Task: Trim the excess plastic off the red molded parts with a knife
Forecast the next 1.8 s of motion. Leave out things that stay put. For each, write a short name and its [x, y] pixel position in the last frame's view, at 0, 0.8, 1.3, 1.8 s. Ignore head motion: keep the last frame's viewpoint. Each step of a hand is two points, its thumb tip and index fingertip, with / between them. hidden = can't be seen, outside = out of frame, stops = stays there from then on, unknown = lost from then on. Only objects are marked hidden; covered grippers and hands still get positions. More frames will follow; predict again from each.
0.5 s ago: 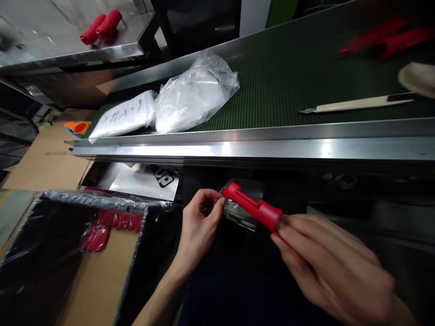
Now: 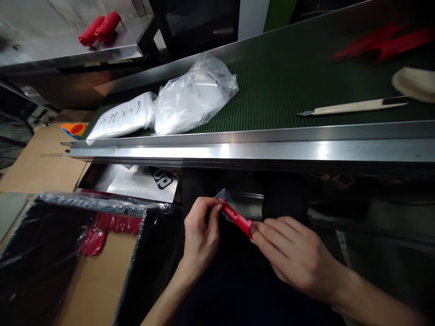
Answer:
red molded plastic part: [239, 219] [218, 223] [204, 225] [177, 242]
small clear plastic bag: [225, 206] [212, 215] [208, 224] [178, 240]
left hand: [220, 206]/[222, 208] [203, 213]/[206, 216] [220, 249]/[216, 220] [189, 257]/[188, 218]
right hand: [263, 243]/[250, 238] [245, 239]/[231, 233] [231, 238]/[217, 233] [191, 233]/[188, 240]

